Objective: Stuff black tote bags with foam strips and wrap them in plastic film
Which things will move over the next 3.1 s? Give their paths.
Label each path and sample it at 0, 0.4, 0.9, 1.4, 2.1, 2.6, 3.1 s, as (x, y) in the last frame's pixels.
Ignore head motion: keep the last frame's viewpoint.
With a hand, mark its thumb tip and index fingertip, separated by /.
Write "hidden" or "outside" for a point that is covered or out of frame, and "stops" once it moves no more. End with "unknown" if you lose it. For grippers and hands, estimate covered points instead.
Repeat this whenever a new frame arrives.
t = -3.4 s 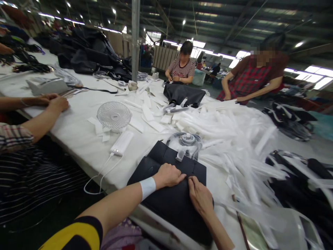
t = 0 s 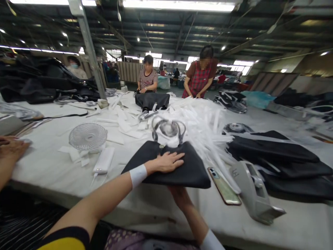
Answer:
black tote bag: (168, 165) (163, 181) (164, 183) stops
left hand: (185, 161)/(186, 153) (180, 181)/(179, 168) (168, 173)/(171, 167) (157, 166)/(161, 163) (166, 171)/(166, 169) (167, 170)/(168, 161) (140, 163)/(136, 168)
right hand: (166, 179)/(167, 178) (186, 201)/(184, 208) (188, 176)/(194, 170) (190, 173)/(193, 167) stops

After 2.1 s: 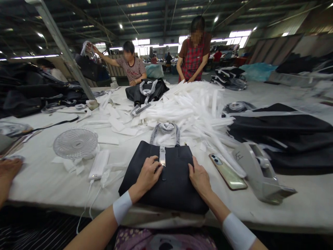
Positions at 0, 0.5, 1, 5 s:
left hand: (163, 167)/(163, 165) (164, 165)/(165, 156) (135, 163)/(133, 168) (123, 107)/(125, 112)

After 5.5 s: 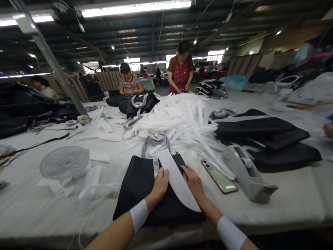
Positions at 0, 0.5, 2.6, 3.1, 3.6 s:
white foam insert: (177, 179) (182, 186) (187, 179) (180, 166) (188, 176)
left hand: (168, 169)/(170, 171) (176, 172)/(177, 172) (180, 180)/(180, 176) (181, 179)/(181, 173) (187, 183)/(185, 170)
right hand: (186, 173)/(180, 166) (180, 181)/(183, 184) (178, 157)/(179, 163) (177, 171)/(179, 174) (191, 182)/(193, 187)

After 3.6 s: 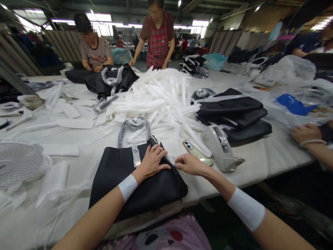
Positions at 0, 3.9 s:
black tote bag: (136, 181) (103, 170)
left hand: (170, 166)/(168, 153) (69, 180)/(75, 177)
right hand: (174, 165)/(176, 169) (96, 176)/(91, 176)

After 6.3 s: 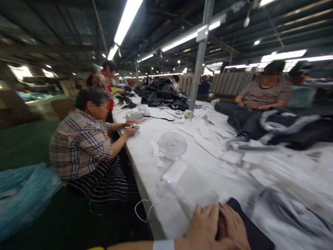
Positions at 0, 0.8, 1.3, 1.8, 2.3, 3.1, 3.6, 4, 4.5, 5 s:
black tote bag: (242, 229) outside outside outside stops
white foam insert: (223, 199) hidden hidden (207, 211) stops
left hand: (229, 236)/(218, 206) (215, 219)/(215, 215) outside outside outside outside outside outside outside outside
right hand: (225, 222)/(222, 206) (228, 233)/(221, 214) outside unknown

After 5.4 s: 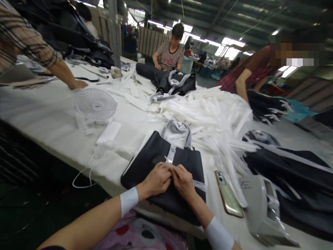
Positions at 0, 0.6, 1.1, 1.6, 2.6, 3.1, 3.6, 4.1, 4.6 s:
long translucent wrapping strip: (182, 175) (178, 175) (182, 177) (183, 178) (186, 179) (173, 167) (177, 172) (179, 173) (179, 176)
left hand: (171, 177)/(175, 173) (161, 167)/(159, 172) (158, 163)/(155, 171) (132, 146)/(131, 151) (139, 136)/(146, 136) (167, 165)/(175, 158) (169, 170)/(175, 156) (170, 175)/(176, 160) (174, 178)/(176, 160)
right hand: (172, 169)/(169, 170) (169, 169)/(166, 166) (162, 168)/(159, 167) (161, 168)/(160, 166) (162, 168)/(159, 164) (164, 173)/(162, 173) unknown

